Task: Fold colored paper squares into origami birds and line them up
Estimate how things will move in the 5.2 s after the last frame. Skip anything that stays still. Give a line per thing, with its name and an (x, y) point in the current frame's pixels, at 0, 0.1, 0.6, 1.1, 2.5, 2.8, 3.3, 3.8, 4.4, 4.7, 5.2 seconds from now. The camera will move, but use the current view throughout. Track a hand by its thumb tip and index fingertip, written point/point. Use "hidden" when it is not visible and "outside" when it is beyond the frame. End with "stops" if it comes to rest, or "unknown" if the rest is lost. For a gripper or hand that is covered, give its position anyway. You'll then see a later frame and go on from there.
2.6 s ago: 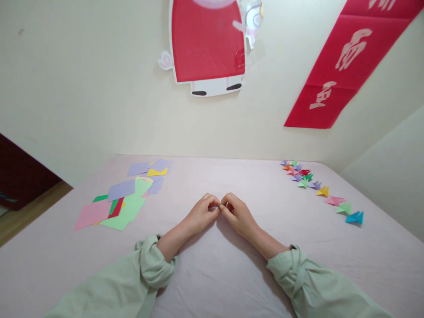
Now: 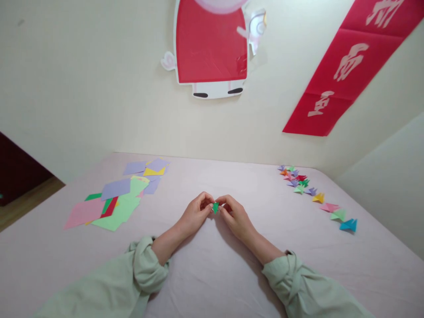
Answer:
right hand: (222, 209)/(216, 205) (222, 209)/(217, 205) (222, 206)/(222, 206) (221, 205)/(222, 206) (220, 207)/(220, 208) (219, 206)/(220, 209) (220, 206)/(222, 209) (219, 205)/(221, 202) (220, 205)/(220, 211) (221, 204)/(222, 212) (223, 201)/(222, 207)

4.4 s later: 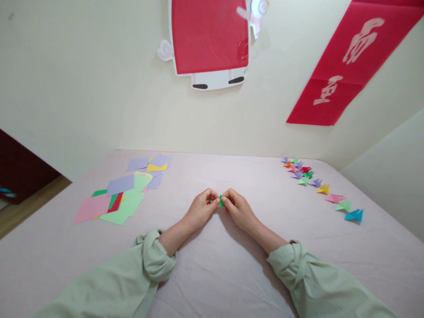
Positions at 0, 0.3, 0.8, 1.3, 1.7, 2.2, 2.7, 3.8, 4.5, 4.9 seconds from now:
right hand: (223, 198)/(223, 204) (223, 197)/(225, 204) (226, 194)/(225, 200) (225, 198)/(220, 197) (226, 198)/(225, 195) (227, 197)/(225, 197) (224, 199)/(224, 196) (222, 200)/(223, 201) stops

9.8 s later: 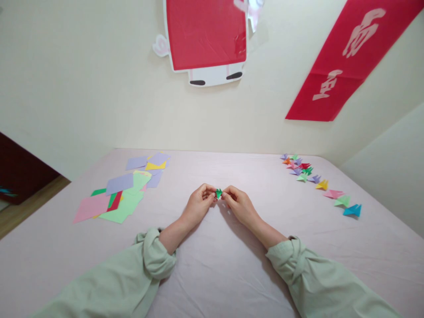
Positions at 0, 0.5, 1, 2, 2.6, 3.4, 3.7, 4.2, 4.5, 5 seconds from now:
small green origami bird: (219, 193) (218, 195) (218, 199) (219, 202) stops
left hand: (216, 195)/(216, 193) (214, 198)/(214, 195) (211, 201)/(214, 199) (218, 200)/(221, 200) (216, 198)/(217, 200) stops

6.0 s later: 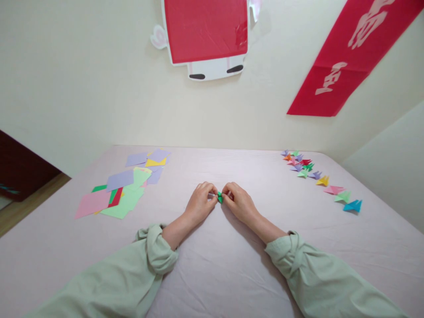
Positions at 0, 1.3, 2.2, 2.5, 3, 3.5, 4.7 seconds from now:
small green origami bird: (220, 198) (220, 196) (222, 195) (228, 190) (294, 178) (313, 179) (311, 179)
right hand: (225, 196)/(224, 197) (224, 196)/(222, 195) (226, 194)/(226, 195) (234, 189)/(232, 189) (300, 178)/(297, 179) (320, 180)/(317, 181) (336, 180)/(331, 182)

